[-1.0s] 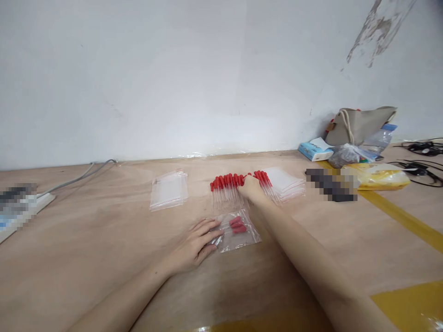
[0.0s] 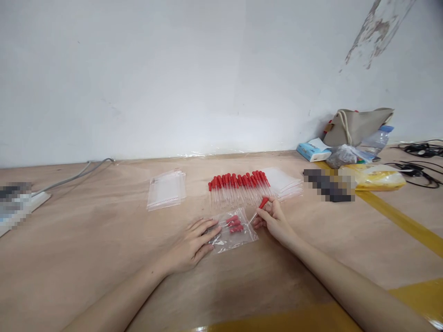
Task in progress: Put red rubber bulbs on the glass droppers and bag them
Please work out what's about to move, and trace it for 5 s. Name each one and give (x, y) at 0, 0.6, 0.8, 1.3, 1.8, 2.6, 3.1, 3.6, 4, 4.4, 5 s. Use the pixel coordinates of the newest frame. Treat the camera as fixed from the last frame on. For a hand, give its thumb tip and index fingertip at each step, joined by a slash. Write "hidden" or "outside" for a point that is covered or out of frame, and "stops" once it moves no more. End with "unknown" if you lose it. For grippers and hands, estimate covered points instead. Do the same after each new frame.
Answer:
clear zip bag: (230, 231) (230, 230) (231, 230) (229, 229) (230, 230) (230, 229) (230, 230) (227, 230) (229, 232) (229, 239) (196, 245)
glass dropper with red bulb: (258, 211) (250, 221) (245, 227) hidden hidden hidden hidden hidden hidden hidden hidden
glass dropper with red bulb: hidden hidden hidden hidden (238, 186) (263, 213) (251, 230) (237, 237) (231, 241) (229, 248) (201, 236)
left hand: (212, 245)/(223, 228) (212, 245)/(224, 236) (211, 245)/(224, 234) (212, 244)/(226, 238) (211, 245)/(225, 239) (212, 247)/(225, 238) (213, 250)/(225, 236) (213, 249)/(225, 236) (213, 251)/(224, 233) (211, 255)/(223, 236) (186, 235)/(180, 220)
right hand: (257, 208)/(262, 199) (259, 218)/(259, 215) (257, 228)/(253, 223) (252, 214)/(248, 207) (236, 184)/(236, 179) (263, 210)/(270, 200) (260, 228)/(257, 223) (249, 232)/(250, 232) (251, 223)/(255, 223) (245, 235)/(251, 239) (251, 243)/(249, 243)

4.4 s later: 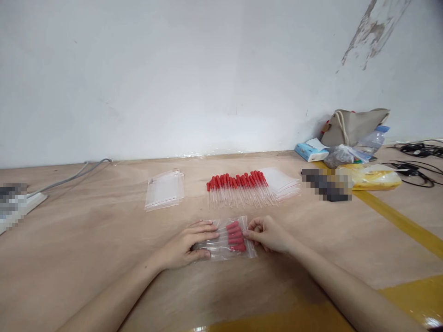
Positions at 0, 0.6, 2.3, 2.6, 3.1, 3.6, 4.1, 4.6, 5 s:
clear zip bag: (227, 239) (194, 246) (190, 193) stops
clear zip bag: hidden hidden (144, 174) (189, 223) (202, 230) (208, 237) (217, 237) (228, 235) (229, 236)
glass dropper with red bulb: (227, 248) (199, 236) hidden hidden hidden hidden hidden hidden hidden
left hand: (209, 255)/(221, 236) (184, 235)/(178, 221) (143, 181)/(142, 179) (181, 226)/(183, 226) (214, 244)/(220, 226) (226, 249)/(230, 221) (226, 251)/(229, 219) (225, 249)/(228, 226) (225, 249)/(227, 224)
right hand: (243, 234)/(249, 239) (248, 243)/(247, 243) (248, 241)/(248, 242) (248, 241)/(248, 242) (244, 234)/(240, 231) (242, 251)/(233, 241) (249, 280)/(229, 255) (245, 198)/(247, 200) (243, 176)/(244, 175)

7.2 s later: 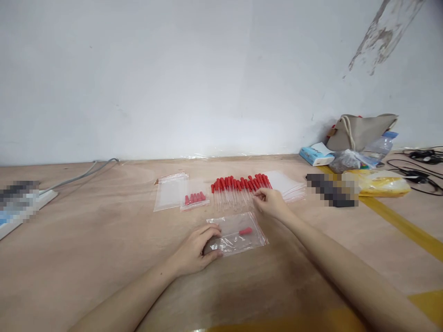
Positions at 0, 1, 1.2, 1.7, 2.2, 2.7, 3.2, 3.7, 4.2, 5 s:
glass dropper with red bulb: hidden (271, 205) (271, 206) (255, 222) (237, 237) stops
glass dropper with red bulb: hidden hidden hidden hidden hidden (258, 190) (265, 188) (262, 216) (239, 231) (236, 236)
left hand: (221, 253)/(224, 240) (222, 252)/(226, 239) (222, 251)/(227, 238) (221, 251)/(227, 234) (221, 252)/(227, 234) (221, 252)/(227, 240) (221, 251)/(227, 240) (221, 250)/(226, 228) (221, 250)/(226, 226) (222, 252)/(229, 234)
right hand: (254, 199)/(253, 200) (269, 198)/(277, 187) (269, 203)/(279, 195) (264, 213)/(264, 212) (257, 224)/(250, 219) (254, 186)/(255, 188) (263, 185)/(267, 182) (265, 211)/(270, 206) (253, 229)/(250, 228) (245, 191)/(248, 193)

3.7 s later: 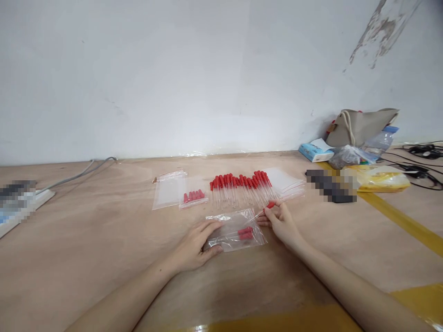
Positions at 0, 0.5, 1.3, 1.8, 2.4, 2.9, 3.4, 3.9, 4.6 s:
glass dropper with red bulb: (261, 213) (238, 228) (236, 233) (236, 233) hidden hidden hidden hidden hidden
glass dropper with red bulb: hidden hidden (250, 191) (260, 187) (250, 218) (235, 227) (233, 223) stops
glass dropper with red bulb: hidden hidden hidden hidden hidden hidden hidden (253, 191) (275, 202)
right hand: (264, 208)/(269, 203) (253, 226)/(249, 225) (245, 188)/(247, 190) (257, 188)/(258, 185) (258, 215)/(257, 212) (254, 227)/(252, 225) (253, 224)/(255, 223) (247, 188)/(249, 190) (271, 202)/(283, 184)

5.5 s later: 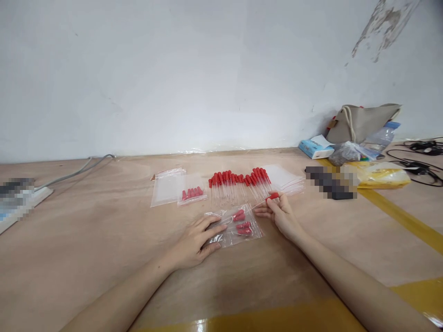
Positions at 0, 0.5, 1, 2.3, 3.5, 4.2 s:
clear zip bag: (234, 226) (234, 226) (233, 226) (226, 218) (191, 186) (191, 186)
clear zip bag: hidden hidden hidden hidden (166, 186) (201, 230)
glass dropper with red bulb: (264, 202) (270, 204) (248, 220) hidden hidden hidden
left hand: (219, 244)/(228, 227) (218, 244)/(227, 224) (219, 243)/(226, 222) (221, 226)/(220, 211) (164, 188)/(155, 188) (206, 253)/(214, 241)
right hand: (268, 198)/(270, 195) (277, 199)/(278, 200) (257, 219)/(252, 209) (250, 215)/(242, 213) (252, 220)/(250, 226) (251, 218)/(252, 220)

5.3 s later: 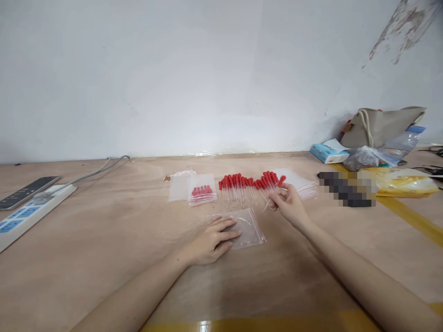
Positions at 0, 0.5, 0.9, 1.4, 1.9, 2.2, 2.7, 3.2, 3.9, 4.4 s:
glass dropper with red bulb: (274, 194) (274, 204) (255, 219) (243, 230) (249, 227) (244, 233) stops
glass dropper with red bulb: hidden hidden hidden hidden hidden hidden hidden (257, 187) (277, 204) (259, 222)
left hand: (231, 244)/(244, 234) (230, 244)/(242, 234) (231, 244)/(242, 223) (232, 242)/(243, 222) (223, 243)/(230, 217) (224, 243)/(233, 223) (224, 242)/(233, 231) (225, 243)/(234, 232) (225, 242)/(234, 232) (226, 242)/(233, 221)
right hand: (270, 190)/(276, 184) (270, 201)/(281, 193) (264, 218)/(263, 214) (252, 227)/(256, 225) (261, 231)/(263, 222) (262, 231)/(258, 231) (251, 190)/(256, 194) (252, 183)/(256, 187) (272, 204)/(284, 190) (266, 224)/(267, 219)

